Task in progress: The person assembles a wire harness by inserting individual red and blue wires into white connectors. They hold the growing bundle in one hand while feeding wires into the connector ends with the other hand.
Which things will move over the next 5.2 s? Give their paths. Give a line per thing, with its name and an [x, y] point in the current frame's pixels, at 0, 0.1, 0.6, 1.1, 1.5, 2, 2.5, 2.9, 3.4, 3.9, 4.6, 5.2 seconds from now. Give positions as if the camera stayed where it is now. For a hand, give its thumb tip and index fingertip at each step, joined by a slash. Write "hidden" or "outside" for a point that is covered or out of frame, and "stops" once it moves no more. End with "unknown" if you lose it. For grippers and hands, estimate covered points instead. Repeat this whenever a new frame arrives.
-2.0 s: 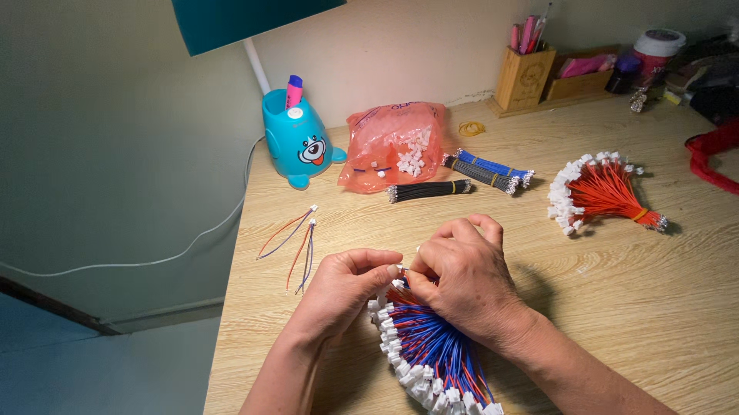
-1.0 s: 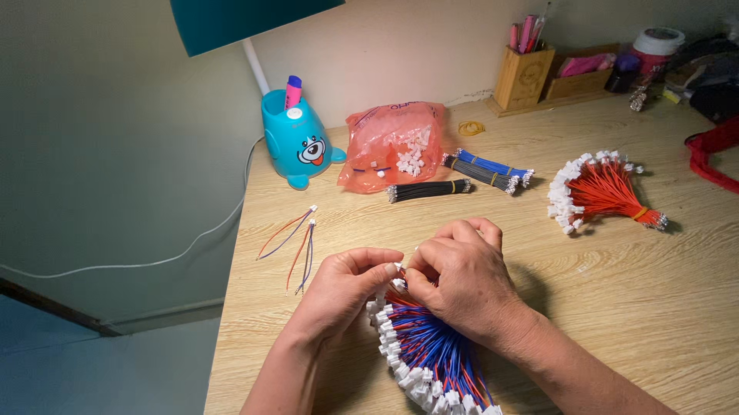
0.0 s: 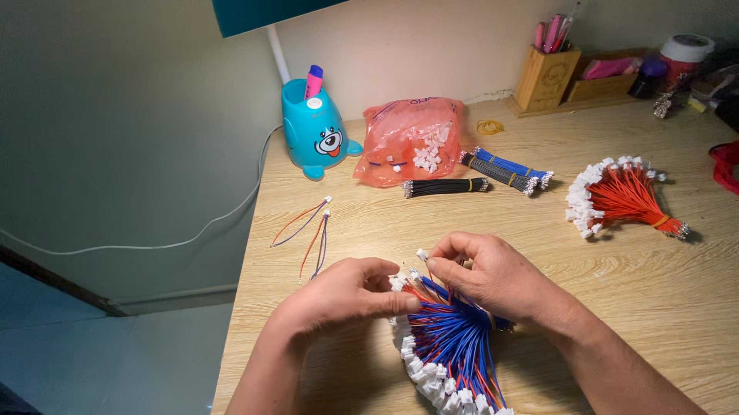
red and blue wire bundle with white connectors: [448, 337] [447, 337] [442, 331] [440, 233] [424, 239] [413, 246] [414, 243] [421, 243] [421, 236] stops
left hand: [418, 306]/[398, 276] [425, 321]/[402, 282] [421, 297]/[413, 278] [354, 214]/[356, 206] [363, 218]/[367, 230] [373, 243]/[371, 238] [389, 264]/[372, 243] [389, 260]/[378, 261] [397, 275]/[384, 257] [387, 266]/[381, 256] [388, 263]/[381, 244] [387, 264]/[381, 239]
right hand: [432, 267]/[430, 271] [425, 263]/[430, 243] [434, 322]/[461, 321] [444, 233]/[446, 217] [428, 276]/[432, 266] [432, 240]/[419, 239] [422, 270]/[418, 269] [423, 276]/[425, 272] [419, 277]/[439, 271] [416, 273]/[434, 271] [415, 261]/[431, 262] [411, 265]/[425, 265]

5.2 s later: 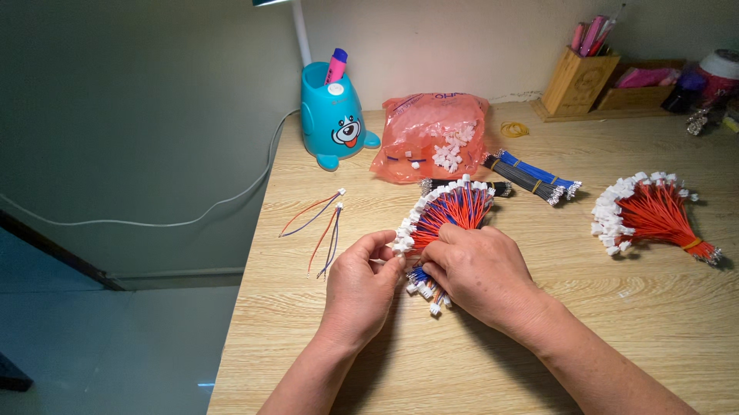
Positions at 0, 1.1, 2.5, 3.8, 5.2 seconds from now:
left hand: [402, 263]/[397, 236] [408, 241]/[411, 230] [405, 253]/[416, 246] [407, 240]/[413, 234] [417, 258]/[419, 244]
right hand: [426, 266]/[442, 267] [427, 267]/[434, 264] [437, 256]/[436, 258] [433, 263]/[439, 265] [437, 248]/[438, 257]

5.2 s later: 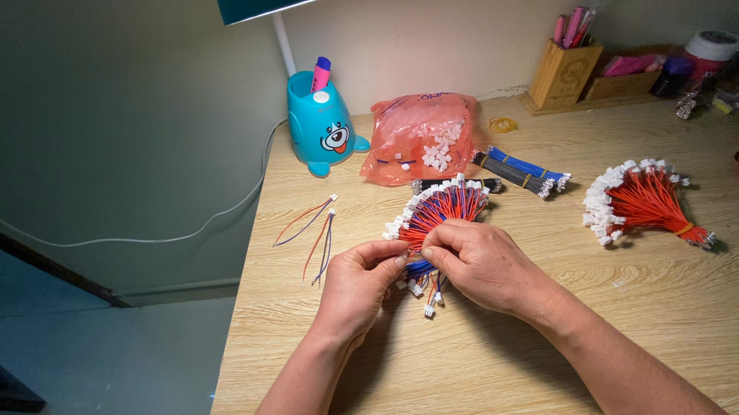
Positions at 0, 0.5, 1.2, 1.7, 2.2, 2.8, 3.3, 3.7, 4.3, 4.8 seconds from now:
left hand: [408, 260]/[409, 247] [410, 264]/[413, 250] [413, 267]/[416, 252] [413, 267]/[417, 253] [415, 267]/[418, 252] [417, 264]/[420, 249] [394, 258]/[391, 243] stops
right hand: [426, 250]/[429, 258] [434, 260]/[438, 267] [435, 258]/[438, 266] [435, 258]/[438, 266] [429, 258]/[435, 268] [427, 257]/[433, 267] [446, 240]/[420, 235] [418, 266]/[418, 257] [436, 263]/[446, 268] [435, 258]/[451, 263]

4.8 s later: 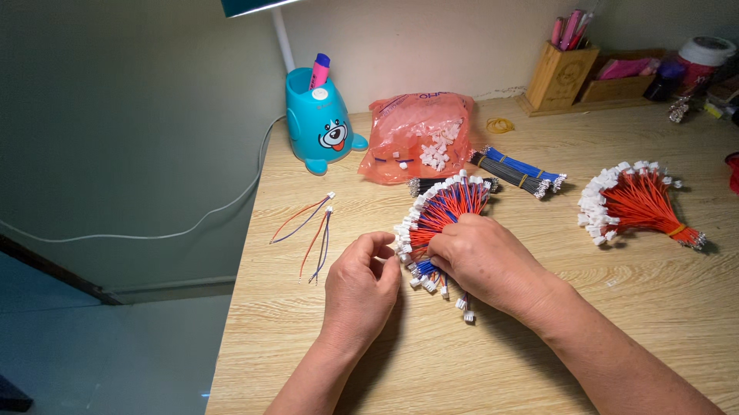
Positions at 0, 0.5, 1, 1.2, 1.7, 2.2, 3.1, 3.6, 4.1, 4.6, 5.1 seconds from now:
left hand: [394, 259]/[394, 242] [401, 247]/[396, 238] [394, 247]/[394, 238] [396, 247]/[395, 239] [400, 244]/[396, 234] [396, 248]/[395, 250] [395, 244]/[399, 249] [397, 245]/[400, 248] [401, 246]/[404, 251] [401, 246]/[402, 258] [398, 248]/[397, 267]
right hand: [432, 257]/[447, 261] [434, 250]/[437, 253] [429, 254]/[430, 257] [430, 252]/[430, 258] [425, 255]/[427, 262] [421, 250]/[423, 254] [421, 249]/[424, 254] [423, 247]/[426, 257] stops

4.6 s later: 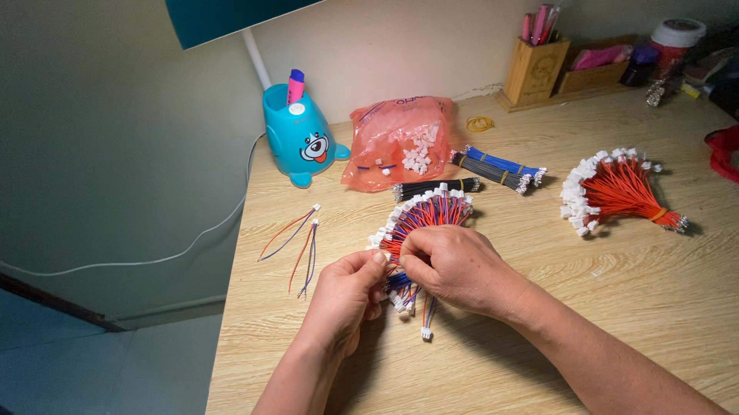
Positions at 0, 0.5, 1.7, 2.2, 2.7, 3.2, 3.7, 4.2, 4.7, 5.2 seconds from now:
left hand: [385, 254]/[388, 265] [383, 256]/[384, 275] [388, 255]/[394, 257] [358, 265]/[362, 249] [363, 265]/[370, 251] [370, 279]/[369, 269] [379, 287]/[381, 269] [378, 283]/[380, 278] [393, 280]/[385, 276] [388, 279]/[384, 274]
right hand: [409, 259]/[412, 268] [406, 260]/[411, 265] [403, 257]/[409, 261] [403, 259]/[401, 259] [400, 268]/[401, 270] [408, 276]/[414, 275] [404, 279]/[421, 278] [427, 273]/[455, 272] [427, 282]/[433, 274] [426, 273]/[436, 270]

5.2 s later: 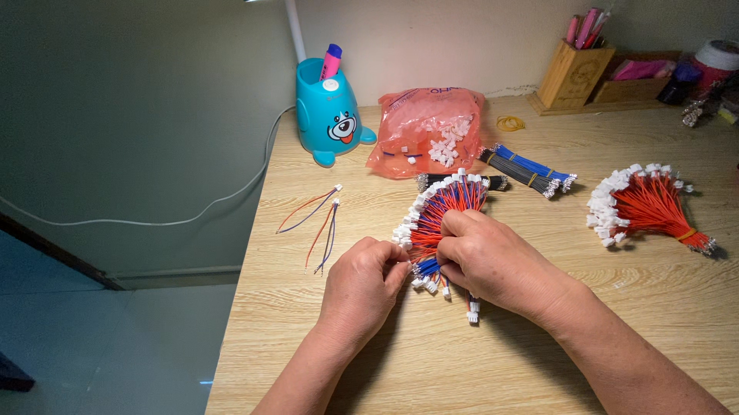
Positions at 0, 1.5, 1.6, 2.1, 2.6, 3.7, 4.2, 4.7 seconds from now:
left hand: [406, 266]/[403, 261] [405, 252]/[403, 249] [405, 249]/[403, 246] [406, 246]/[408, 244] [409, 248]/[417, 241] [411, 244]/[414, 233] [413, 248]/[410, 236] [414, 251]/[415, 241]
right hand: [444, 265]/[455, 263] [434, 261]/[443, 262] [435, 262]/[443, 262] [431, 256]/[443, 261] [435, 246]/[436, 244] [439, 242]/[438, 245] [435, 246]/[441, 250] [439, 249]/[444, 252]

